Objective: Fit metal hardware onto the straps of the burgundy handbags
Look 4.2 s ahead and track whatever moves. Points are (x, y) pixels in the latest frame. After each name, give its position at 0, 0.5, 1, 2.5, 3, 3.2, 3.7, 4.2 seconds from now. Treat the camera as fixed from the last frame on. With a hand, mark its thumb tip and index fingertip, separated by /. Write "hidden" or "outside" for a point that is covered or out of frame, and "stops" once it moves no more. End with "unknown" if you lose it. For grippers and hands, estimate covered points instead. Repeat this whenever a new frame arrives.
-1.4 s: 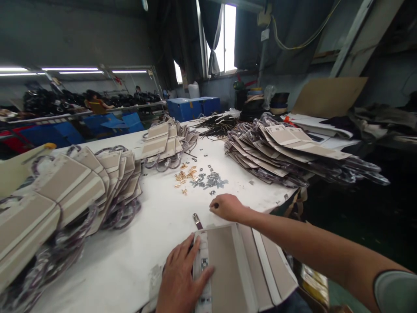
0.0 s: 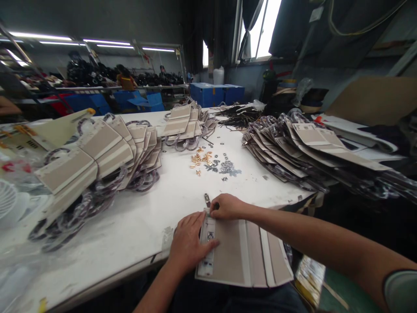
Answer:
burgundy handbag panel with beige backing: (241, 252) (245, 253) (242, 244) (226, 234) (227, 245) (225, 244) (222, 242) (223, 238)
metal hand tool with wrapped handle: hidden hidden hidden (207, 199) (199, 207) (200, 207) (204, 206) (205, 202)
left hand: (213, 240)/(206, 213) (210, 212)/(204, 217) (214, 214)/(204, 218) (209, 213)/(201, 216) (207, 214)/(203, 217) unknown
right hand: (214, 215)/(211, 214) (214, 215)/(212, 214) (214, 213)/(214, 212) (204, 186)/(214, 202) (187, 192)/(199, 204) (182, 200)/(193, 207) (203, 189)/(214, 205) (201, 190)/(212, 205)

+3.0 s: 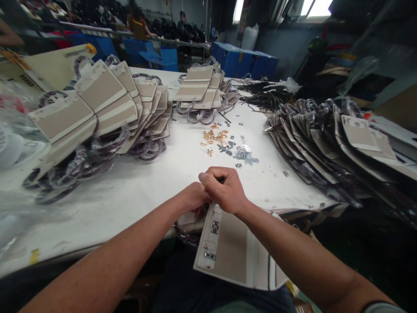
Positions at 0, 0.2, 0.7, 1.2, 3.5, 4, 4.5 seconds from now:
metal hand tool with wrapped handle: (214, 198) (217, 199) (222, 200) (223, 194) hidden (275, 237) hidden
right hand: (202, 176)/(215, 194) (192, 184)/(205, 195) (226, 177)/(235, 200) (221, 178)/(230, 198) (262, 196)/(262, 201) (245, 202)/(251, 212) (246, 198)/(248, 207)

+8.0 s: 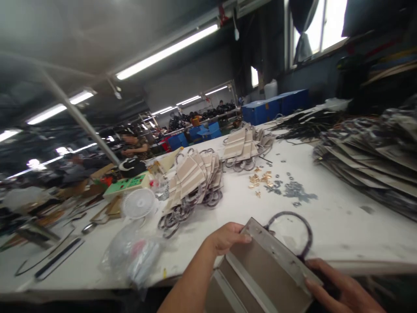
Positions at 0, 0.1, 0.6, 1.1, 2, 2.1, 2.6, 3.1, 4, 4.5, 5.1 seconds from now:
burgundy handbag panel with beige backing: (244, 291) (250, 290) (247, 283) (247, 281) (236, 280) (236, 283) (233, 280) (231, 283) (237, 265) (235, 261) (233, 285)
left hand: (251, 244)/(256, 241) (254, 244)/(262, 240) (273, 238)/(265, 215) (269, 230)/(260, 211) (270, 234)/(269, 221) (270, 234)/(270, 222) (264, 243)/(267, 237) (267, 258)/(266, 239) (266, 258)/(267, 238) (265, 257)/(264, 236) (268, 260)/(266, 239)
right hand: (307, 284)/(302, 277) (313, 291)/(307, 286) (308, 297)/(312, 305) (311, 286)/(314, 293) (308, 300)/(317, 311) (304, 275)/(309, 281) (277, 246)/(273, 240) (276, 247)/(272, 241) (279, 247)/(273, 239) (307, 190)/(303, 187) (306, 189)/(305, 191)

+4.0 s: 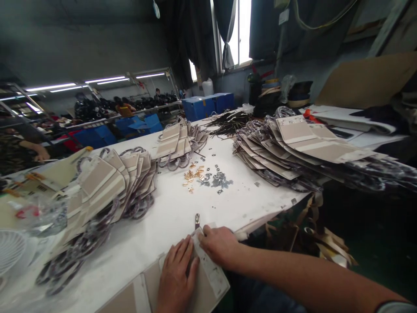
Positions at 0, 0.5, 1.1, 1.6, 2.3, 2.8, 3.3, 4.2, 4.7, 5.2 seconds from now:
burgundy handbag panel with beige backing: (160, 287) (159, 282) outside outside outside (149, 302) (152, 308) outside stops
small silver backing plate: hidden hidden (225, 183) (192, 239) (193, 239) stops
shiny silver slotted washer: hidden hidden hidden hidden hidden hidden (218, 193) (205, 261) stops
right hand: (203, 244)/(199, 237) (227, 182)/(225, 180) (226, 182)/(226, 183) (199, 239)/(194, 241) (197, 239)/(196, 239) (201, 235)/(200, 230) (219, 195)/(218, 194) (205, 260)/(206, 261) stops

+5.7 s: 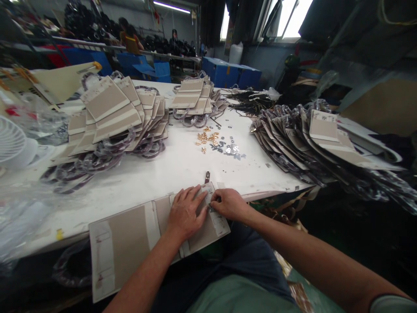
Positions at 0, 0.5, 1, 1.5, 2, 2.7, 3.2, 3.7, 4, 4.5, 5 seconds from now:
burgundy handbag panel with beige backing: (161, 230) (161, 230) (161, 231) (161, 228) (161, 229) (163, 234) (164, 231) (165, 235) (164, 233) (167, 232) (168, 234)
metal hand tool with wrapped handle: hidden hidden (228, 189) (220, 180) (208, 183) (210, 183) (201, 182) (201, 179) (201, 177) (207, 182) (212, 184)
left hand: (205, 206)/(207, 192) (205, 206)/(207, 192) (206, 206)/(207, 192) (205, 206)/(207, 191) (205, 206)/(207, 194) (203, 187)/(195, 195) (201, 187)/(194, 193) (199, 186)/(195, 190) (201, 187)/(195, 194) (202, 187)/(195, 194) (214, 235)/(214, 210)
right hand: (213, 203)/(213, 204) (213, 204)/(212, 198) (227, 164)/(229, 177) (231, 153)/(232, 167) (212, 163)/(216, 178) (205, 161)/(213, 179) (194, 164)/(205, 178) (184, 177)/(197, 184) (200, 161)/(208, 179) stops

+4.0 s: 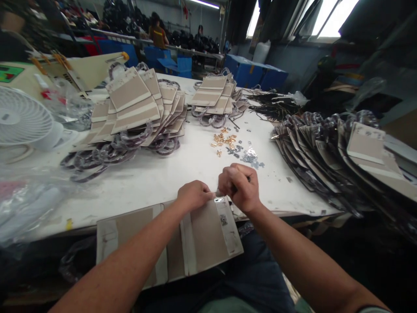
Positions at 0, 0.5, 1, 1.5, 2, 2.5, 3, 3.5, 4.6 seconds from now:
burgundy handbag panel with beige backing: (171, 242) (175, 242) (176, 248) (174, 245) (172, 242) (171, 239) (171, 239) (170, 244) (168, 243)
metal hand tool with wrapped handle: (221, 191) (226, 196) (231, 200) (247, 216) (242, 214) (238, 212) (235, 211) (226, 222) (233, 221)
left hand: (214, 196)/(207, 202) (216, 196)/(207, 202) (225, 255)/(228, 226) (213, 256)/(228, 229) (216, 255)/(229, 227) (221, 257)/(228, 225) (222, 258)/(228, 226) (215, 260)/(226, 228) (217, 259)/(227, 229)
right hand: (221, 172)/(227, 193) (224, 172)/(230, 189) (222, 174)/(229, 191) (249, 186)/(249, 204) (247, 184)/(247, 198) (248, 183)/(248, 197) (252, 182)/(252, 195) (206, 194)/(219, 210) (232, 196)/(238, 216)

